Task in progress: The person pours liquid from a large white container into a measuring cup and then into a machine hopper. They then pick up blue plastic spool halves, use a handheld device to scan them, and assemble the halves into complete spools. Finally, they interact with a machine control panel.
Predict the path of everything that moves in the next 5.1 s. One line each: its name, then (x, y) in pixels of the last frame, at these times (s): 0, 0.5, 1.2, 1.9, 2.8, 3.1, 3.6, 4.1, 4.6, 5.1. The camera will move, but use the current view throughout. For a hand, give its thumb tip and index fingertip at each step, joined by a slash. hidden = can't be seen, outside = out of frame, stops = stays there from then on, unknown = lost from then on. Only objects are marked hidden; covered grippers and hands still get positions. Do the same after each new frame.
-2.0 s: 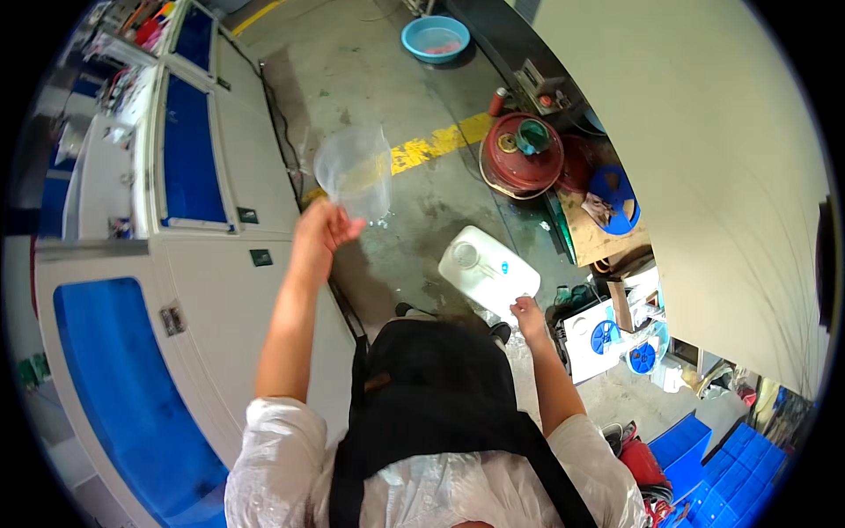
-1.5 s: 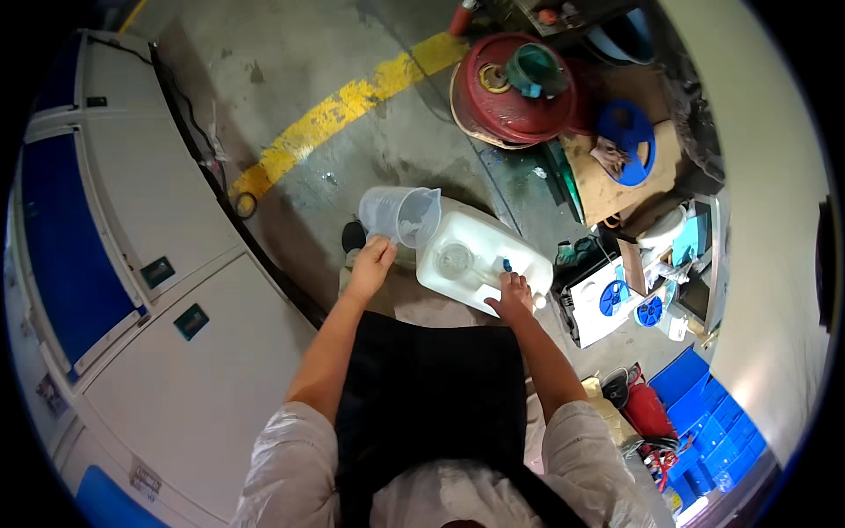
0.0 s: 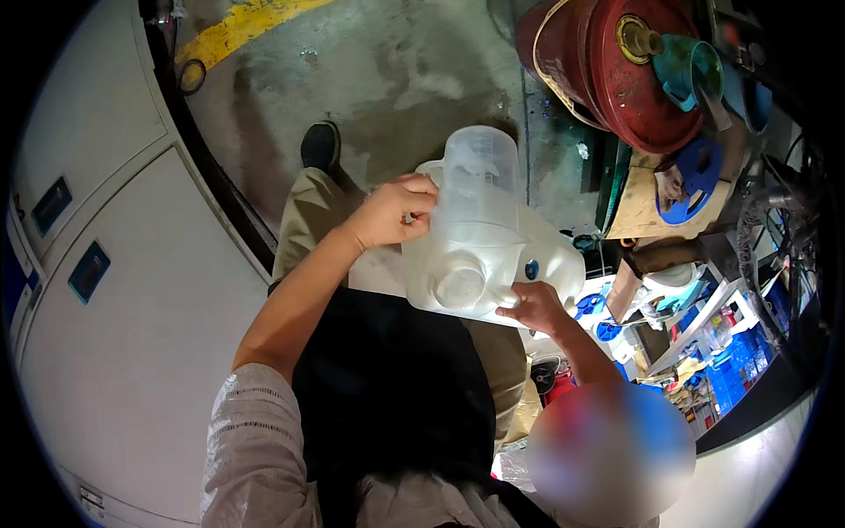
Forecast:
clear plastic measuring cup: (478, 191) (507, 98) (519, 43) (523, 46) (494, 58) (468, 69) (450, 54) (451, 52) (449, 54) (442, 55)
large white plastic jerrycan: (495, 264) (511, 214) (531, 177) (533, 176) (519, 192) (508, 197) (496, 176) (494, 168) stops
left hand: (423, 218)/(422, 213) (444, 117)/(455, 115) (468, 46)/(468, 45) (475, 52)/(475, 52) (451, 75)/(454, 72) (424, 93)/(431, 87) (411, 73)/(415, 73) (416, 69)/(422, 68) (413, 70)/(421, 72) (410, 69)/(416, 76)
right hand: (497, 312)/(517, 303) (542, 242)/(544, 227) (561, 152)/(562, 151) (561, 151)/(564, 150) (537, 164)/(538, 154) (516, 169)/(522, 150) (506, 132)/(519, 131) (505, 123)/(520, 125) (501, 116)/(518, 121) (497, 112)/(521, 117)

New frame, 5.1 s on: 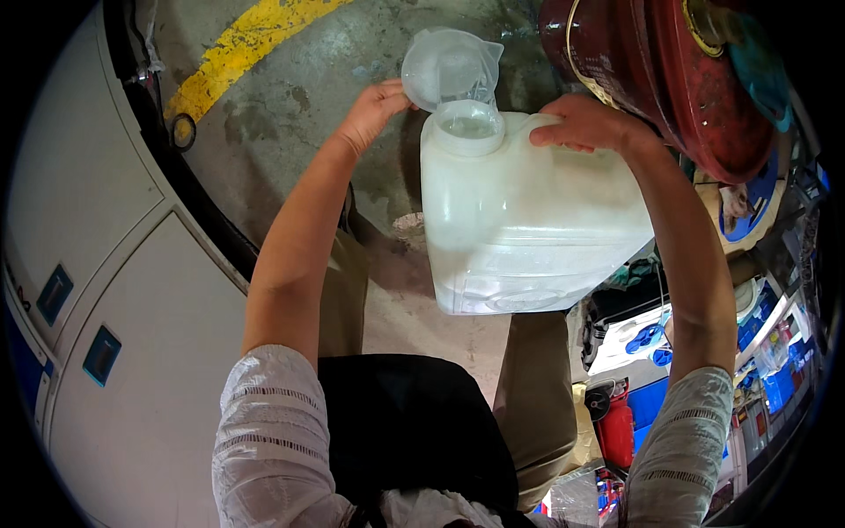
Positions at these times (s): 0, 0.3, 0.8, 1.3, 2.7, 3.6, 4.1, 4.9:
clear plastic measuring cup: (450, 69) (451, 77) (453, 147) (382, 208) (201, 399) hidden hidden outside
large white plastic jerrycan: (528, 214) (530, 217) (537, 260) (538, 318) (583, 289) (605, 260) hidden hidden
left hand: (412, 94)/(422, 102) (413, 104)/(422, 113) (412, 179)/(426, 175) (348, 257)/(365, 248) (237, 449)/(258, 457) unknown
right hand: (532, 141)/(564, 143) (538, 156)/(557, 153) (541, 285)/(562, 251) (536, 388)/(560, 359) (575, 413)/(618, 391) (624, 418)/(653, 380) (550, 331)/(557, 283) (315, 331)/(316, 290)

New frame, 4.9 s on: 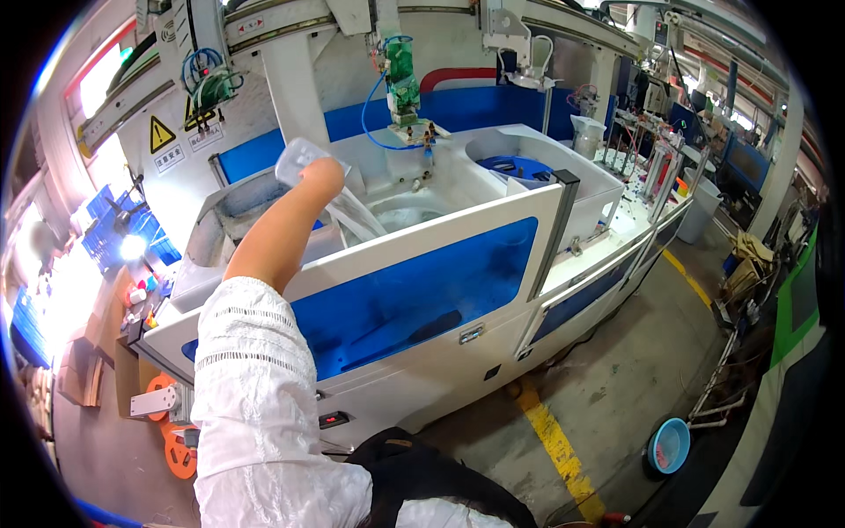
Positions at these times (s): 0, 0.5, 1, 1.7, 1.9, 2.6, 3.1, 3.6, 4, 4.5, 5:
clear plastic measuring cup: (306, 165) (333, 128) (497, 80) outside outside outside outside outside outside outside outside
left hand: (331, 181)/(329, 178) (349, 142)/(348, 144) (461, 97)/(470, 106) (402, 527)/(393, 526) outside outside outside outside outside outside outside
right hand: (515, 492)/(517, 490) (504, 519)/(506, 521) outside outside outside outside outside outside outside outside outside

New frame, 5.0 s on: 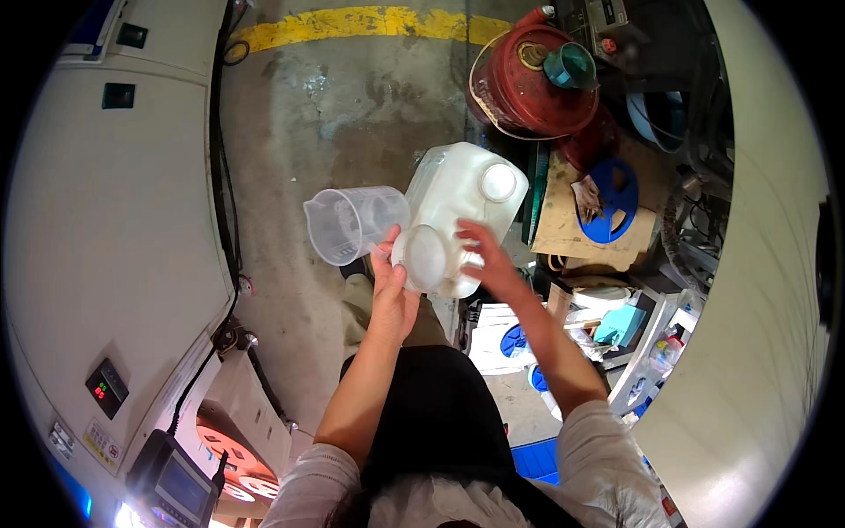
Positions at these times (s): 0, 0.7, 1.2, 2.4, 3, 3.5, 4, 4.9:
clear plastic measuring cup: (354, 223) (346, 232) (314, 247) (295, 254) (287, 262) (259, 297) (151, 280) hidden
white screw cap: (421, 257) (499, 184) (497, 184) (509, 182) (515, 178) (495, 175) (430, 369) hidden
left hand: (399, 266)/(393, 238) (376, 264)/(379, 256) (344, 278)/(346, 267) (332, 291)/(333, 280) (338, 299)/(330, 282) (314, 329)/(313, 316) (164, 318)/(184, 255) (101, 350)/(107, 335)
right hand: (458, 268)/(463, 221) (506, 191)/(506, 170) (502, 210)/(493, 165) (510, 207)/(507, 164) (502, 183)/(530, 154) (474, 183)/(500, 146) (204, 275)/(202, 267) unknown

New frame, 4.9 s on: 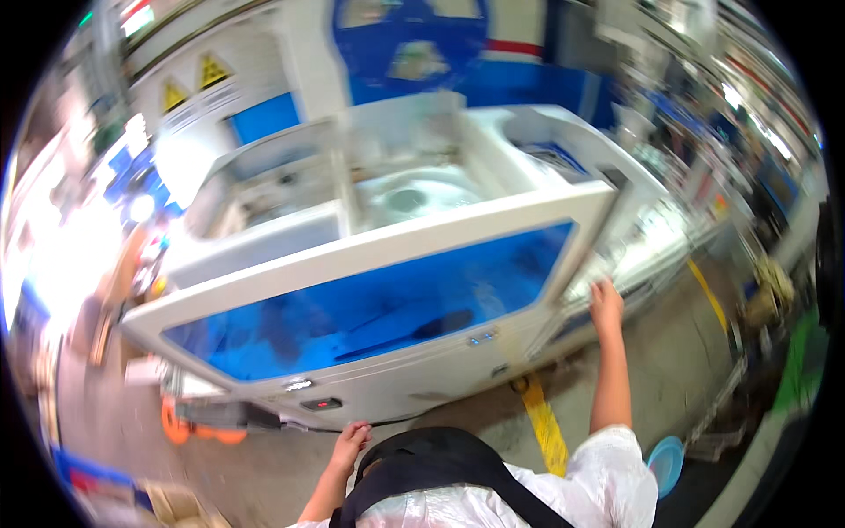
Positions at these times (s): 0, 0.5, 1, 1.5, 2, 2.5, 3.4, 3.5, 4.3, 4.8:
blue plastic spool half: hidden hidden (220, 294) (220, 294) (220, 294) (220, 294) (220, 292) (226, 293) (133, 305) (131, 339)
small stack of blue spool halves: hidden hidden (227, 298) (227, 298) (227, 298) (227, 298) (231, 299) (236, 300) (147, 315) (135, 342)
left hand: (364, 428)/(367, 423) (354, 466)/(353, 460) (267, 523)/(265, 517) outside (155, 506)/(158, 504) (104, 405)/(106, 404) (140, 390)/(144, 390) (141, 391)/(145, 392) (139, 353)/(144, 351) (141, 355)/(144, 352)
right hand: (594, 280)/(598, 281) (581, 302)/(590, 287) (358, 443)/(358, 437) (235, 466)/(244, 466) (154, 434)/(156, 432) (199, 431)/(203, 434) (234, 335)/(238, 318) (239, 333)/(244, 320) (152, 331)/(151, 331) (139, 361)/(142, 361)

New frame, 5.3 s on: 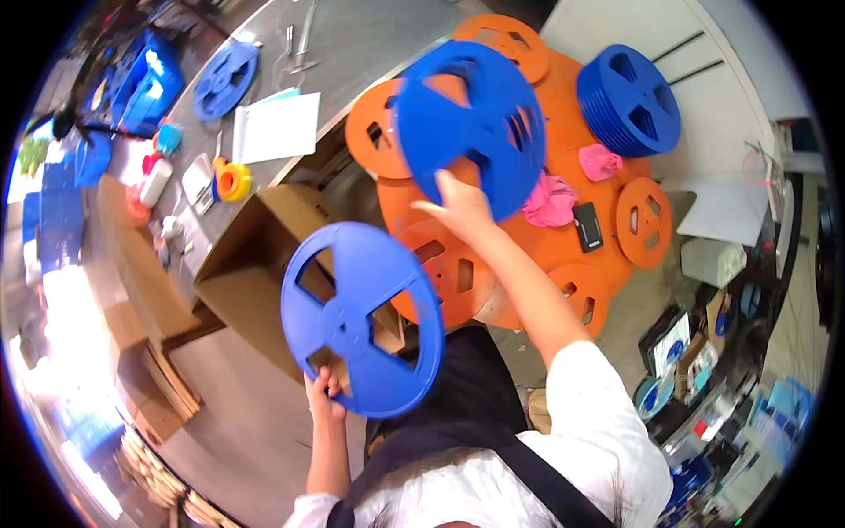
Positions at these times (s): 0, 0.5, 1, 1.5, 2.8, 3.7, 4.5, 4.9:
blue plastic spool half: (359, 319) (394, 332) (440, 293) (442, 282) (431, 278) (430, 278) (438, 279) (440, 278)
small stack of blue spool halves: (470, 129) (415, 125) (422, 179) (422, 179) (422, 179) (422, 179) (422, 179) hidden
black handheld meter: (588, 227) (588, 227) (583, 227) (581, 227) (430, 264) (418, 268) (497, 265) (479, 255)
left hand: (328, 372)/(315, 361) (357, 383)/(343, 371) (389, 332)/(377, 314) (396, 316)/(386, 310) (409, 308)/(407, 301) (415, 316)/(408, 302) (411, 315)/(405, 301) (415, 322)/(407, 307)
right hand: (422, 205)/(443, 186) (440, 200)/(446, 172) (591, 201)/(613, 193) (583, 190)/(607, 181) (440, 289)/(441, 258) (439, 291)/(424, 269) (488, 285)/(517, 265) (464, 275)/(492, 258)

